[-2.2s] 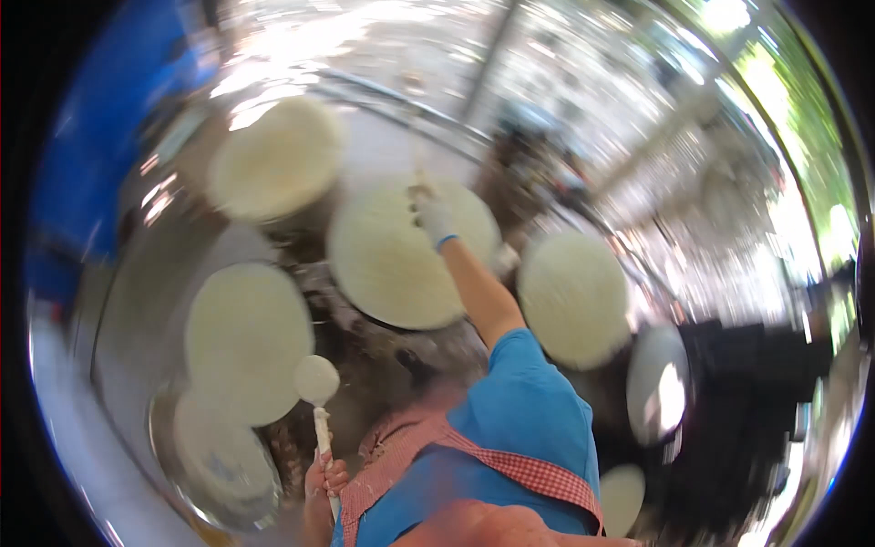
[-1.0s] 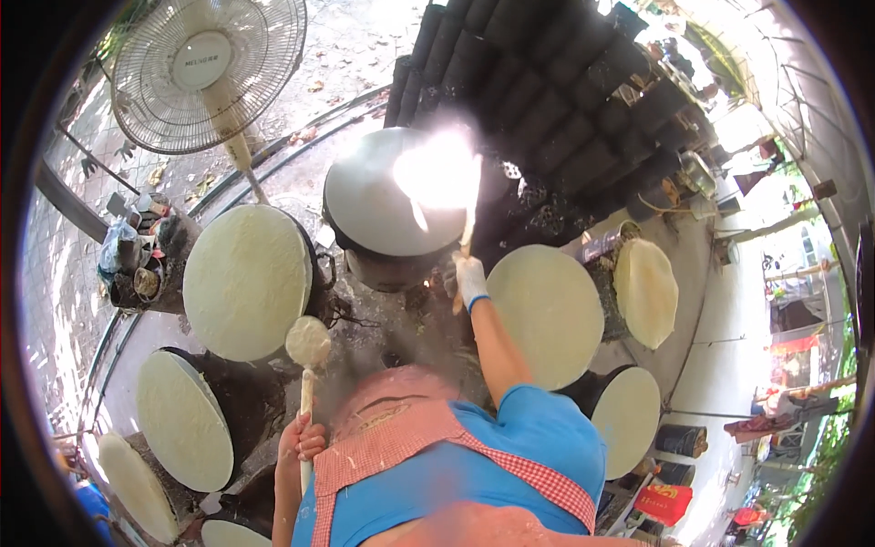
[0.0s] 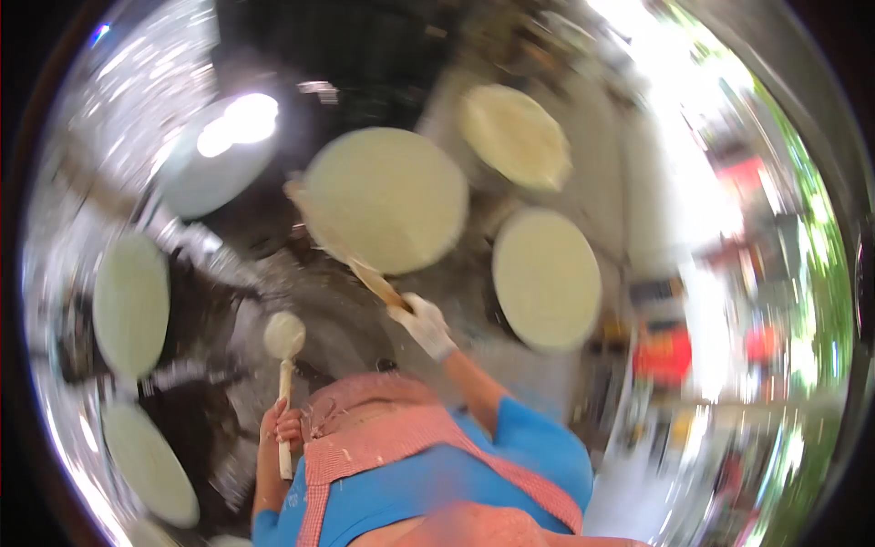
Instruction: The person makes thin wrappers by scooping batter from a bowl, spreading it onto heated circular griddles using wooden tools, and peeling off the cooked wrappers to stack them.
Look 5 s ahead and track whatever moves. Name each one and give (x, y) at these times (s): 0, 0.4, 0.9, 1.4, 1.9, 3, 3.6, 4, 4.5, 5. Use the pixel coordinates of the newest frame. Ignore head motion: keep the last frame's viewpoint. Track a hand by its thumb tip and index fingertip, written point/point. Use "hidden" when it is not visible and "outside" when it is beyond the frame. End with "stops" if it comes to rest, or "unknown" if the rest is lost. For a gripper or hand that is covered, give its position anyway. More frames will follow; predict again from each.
long-handled batter ladle: (286, 372) (345, 470) outside outside outside outside outside (252, 450) (230, 129) (211, 90)
flat wooden spreader stick: (353, 263) (291, 374) outside outside outside outside outside (289, 371) (299, 136) (292, 127)
left hand: (282, 397)/(283, 401) (357, 473)/(358, 474) outside outside outside outside outside (257, 457)/(257, 458) (240, 143)/(233, 133) (216, 124)/(207, 100)
right hand: (392, 310)/(399, 300) (362, 360)/(360, 356) outside outside outside outside (352, 534)/(344, 526) (349, 333)/(352, 326) (334, 162)/(337, 146) (308, 154)/(317, 152)

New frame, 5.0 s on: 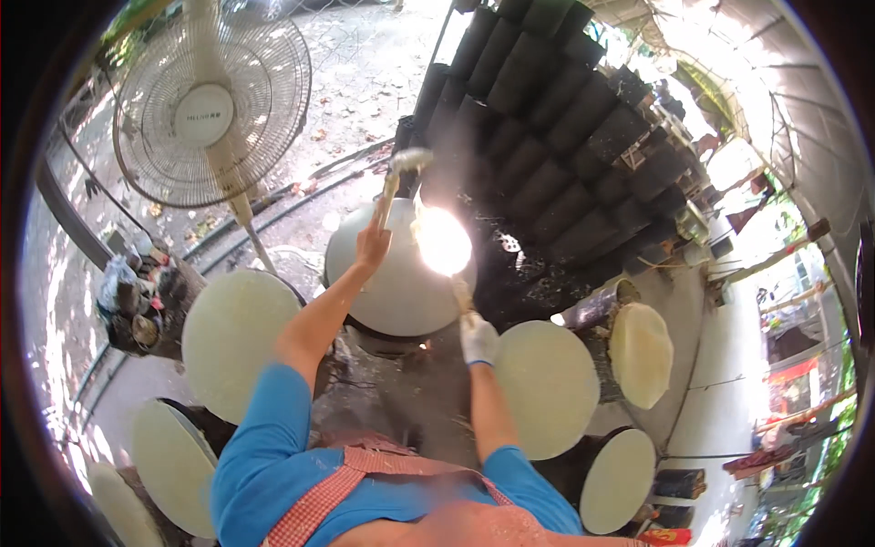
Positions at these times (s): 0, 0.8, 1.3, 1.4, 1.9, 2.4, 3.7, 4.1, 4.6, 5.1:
long-handled batter ladle: (388, 191) (310, 308) (296, 319) (290, 330) (282, 367) (275, 388) (257, 414) (253, 433) (264, 419) (294, 402)
flat wooden spreader stick: (457, 280) (437, 285) (409, 262) (435, 263) (408, 232) (383, 251) (440, 339) (426, 342) (391, 326) (435, 339)
left hand: (382, 233)/(381, 201) (298, 347)/(299, 313) (300, 365)/(288, 340) (297, 378)/(283, 350) (301, 410)/(287, 389) (289, 430)/(288, 405) (266, 455)/(266, 435) (259, 477)/(255, 446) (269, 475)/(277, 448) (285, 437)/(281, 451)
right hand: (466, 319)/(472, 318) (447, 312)/(445, 313) (440, 300)/(437, 299) (458, 284)/(455, 282) (450, 260)/(446, 261) (432, 266)/(439, 272) (465, 390)/(468, 382) (431, 387)/(436, 383) (401, 353)/(408, 350) (440, 376)/(445, 370)

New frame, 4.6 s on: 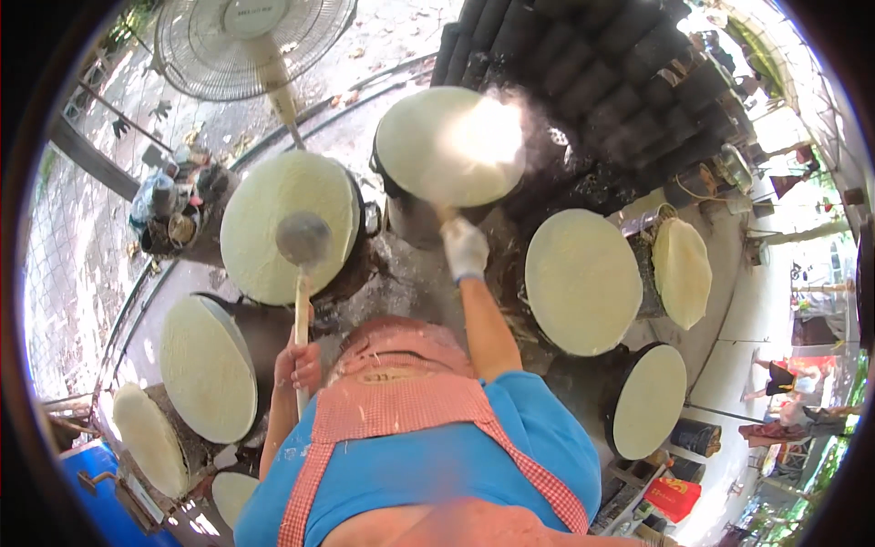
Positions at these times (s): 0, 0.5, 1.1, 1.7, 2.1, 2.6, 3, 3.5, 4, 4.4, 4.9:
long-handled batter ladle: (302, 290) (336, 272) (313, 281) (325, 271) (396, 169) (398, 221) (378, 299) (370, 477) (372, 513) (355, 496) (335, 490)
flat wooden spreader stick: (440, 201) (483, 219) (526, 170) (491, 172) (517, 182) (478, 214) (533, 189) (321, 304) (254, 432) (211, 431) (85, 384)
thin round wrapper: (208, 368) (208, 368) (208, 368) (208, 368) (208, 368) (208, 368) (208, 368) (208, 368) (208, 368) (216, 376) (116, 303)
left hand: (301, 350)/(313, 323) (322, 309)/(317, 324) (301, 306)/(303, 323) (322, 297)/(314, 308) (404, 186)/(393, 189) (388, 234)/(383, 254) (387, 311)/(390, 312) (382, 482)/(385, 482) (386, 518)/(389, 524) (370, 503)/(381, 509) (355, 496)/(342, 486)
right hand: (448, 228)/(455, 227) (486, 256)/(492, 252) (514, 195)/(506, 200) (499, 202)/(503, 201) (526, 224)/(529, 225) (500, 259)/(513, 242) (538, 218)/(546, 217) (384, 316)/(389, 304) (302, 408)/(272, 387) (218, 374)/(215, 366) (75, 317)/(74, 311)

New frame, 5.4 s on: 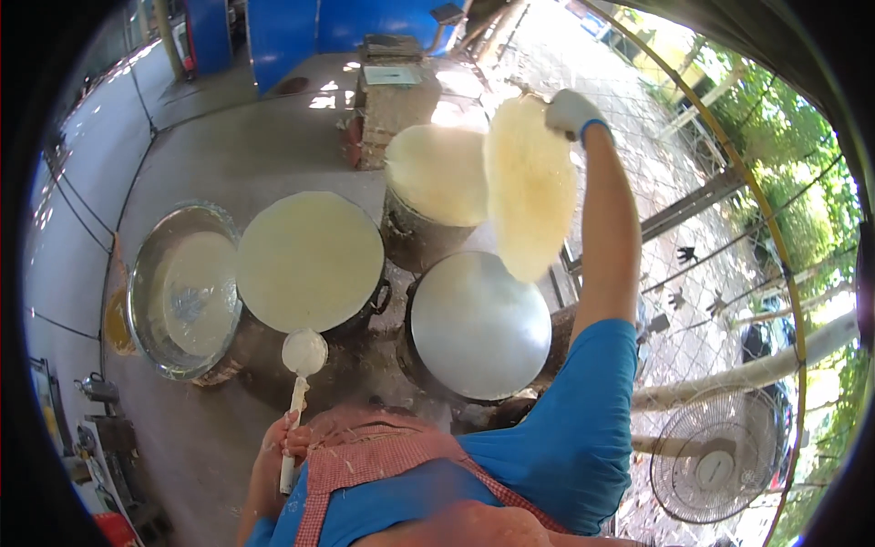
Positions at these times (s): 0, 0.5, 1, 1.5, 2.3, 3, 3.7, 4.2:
long-handled batter ladle: (299, 391) (285, 400) (230, 398) (158, 350) (188, 350) hidden (120, 316) (265, 360)
flat wooden spreader stick: hidden hidden hidden (195, 343) (200, 355) (97, 199) (206, 352) (340, 417)
thin round wrapper: (529, 186) (447, 156) (449, 168) stops
left hand: (291, 410)/(305, 402) (278, 420)/(290, 411) (229, 413)/(239, 401) (167, 336)/(166, 340) (191, 351)/(193, 353) unknown
right hand: (552, 120)/(555, 124) (500, 182)/(499, 187) (456, 209)/(464, 212) (211, 338)/(221, 334) (213, 375)/(228, 373) (131, 270)/(134, 261) (236, 408)/(251, 407) (362, 475)/(372, 472)

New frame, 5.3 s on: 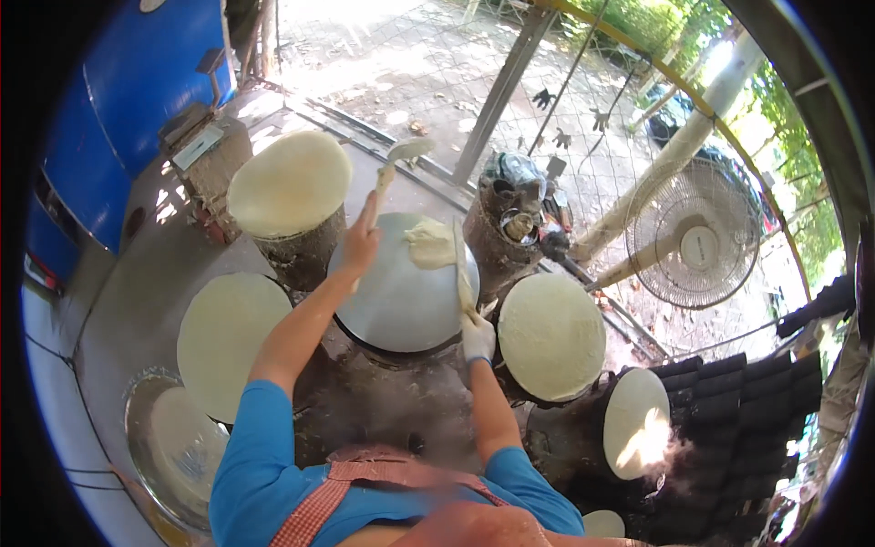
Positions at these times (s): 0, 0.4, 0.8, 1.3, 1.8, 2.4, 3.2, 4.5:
long-handled batter ladle: (383, 183) (321, 325) (313, 329) (292, 329) (314, 395) (319, 416) (319, 448) (263, 460)
flat wooden spreader stick: (462, 271) (418, 267) (386, 269) (457, 276) (402, 262) (407, 275) (415, 307) (377, 367)
left hand: (375, 231)/(371, 195) (311, 362)/(312, 327) (307, 370)/(301, 338) (302, 377)/(290, 347) (315, 427)/(317, 428) (325, 453)/(321, 433) (330, 486)/(319, 471) (266, 515)/(271, 480)
right hand: (463, 314)/(463, 311) (422, 297)/(428, 298) (407, 310)/(407, 307) (467, 306)/(463, 304) (447, 299)/(441, 298) (463, 297)/(457, 295) (481, 301)/(471, 300) (386, 391)/(393, 385)

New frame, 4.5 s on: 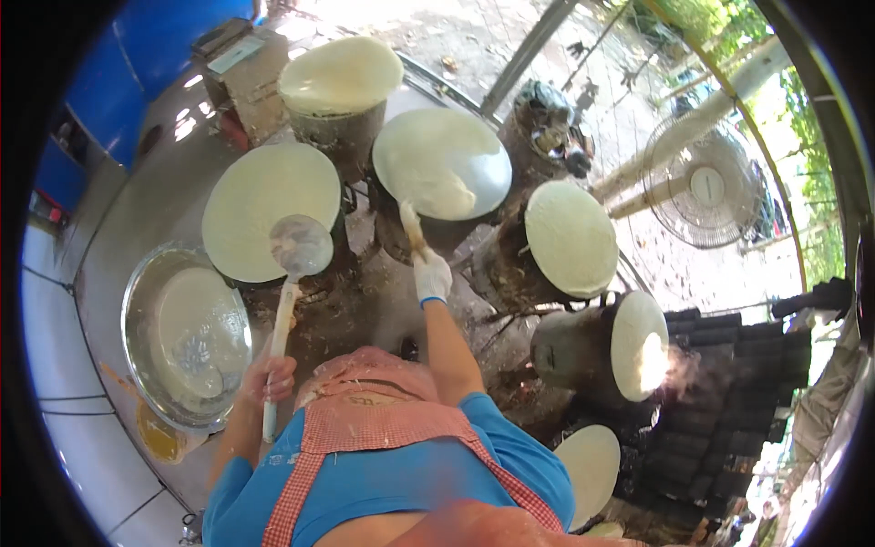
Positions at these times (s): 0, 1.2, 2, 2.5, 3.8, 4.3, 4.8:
long-handled batter ladle: (287, 301) (349, 308) (316, 287) (327, 243) (437, 290) (492, 419) (486, 403)
flat wooden spreader stick: (412, 230) (465, 224) (439, 181) (485, 193) (522, 321) (493, 530) (498, 546)
left hand: (277, 364)/(289, 329) (331, 334)/(335, 334) (305, 311)/(300, 319) (319, 259)/(311, 270) (411, 296)/(389, 303) (476, 411)/(484, 426) (468, 400)/(476, 416)
right hand: (418, 252)/(423, 252) (477, 264)/(480, 261) (445, 225)/(443, 222) (492, 224)/(496, 221) (496, 375)/(502, 374) outside outside

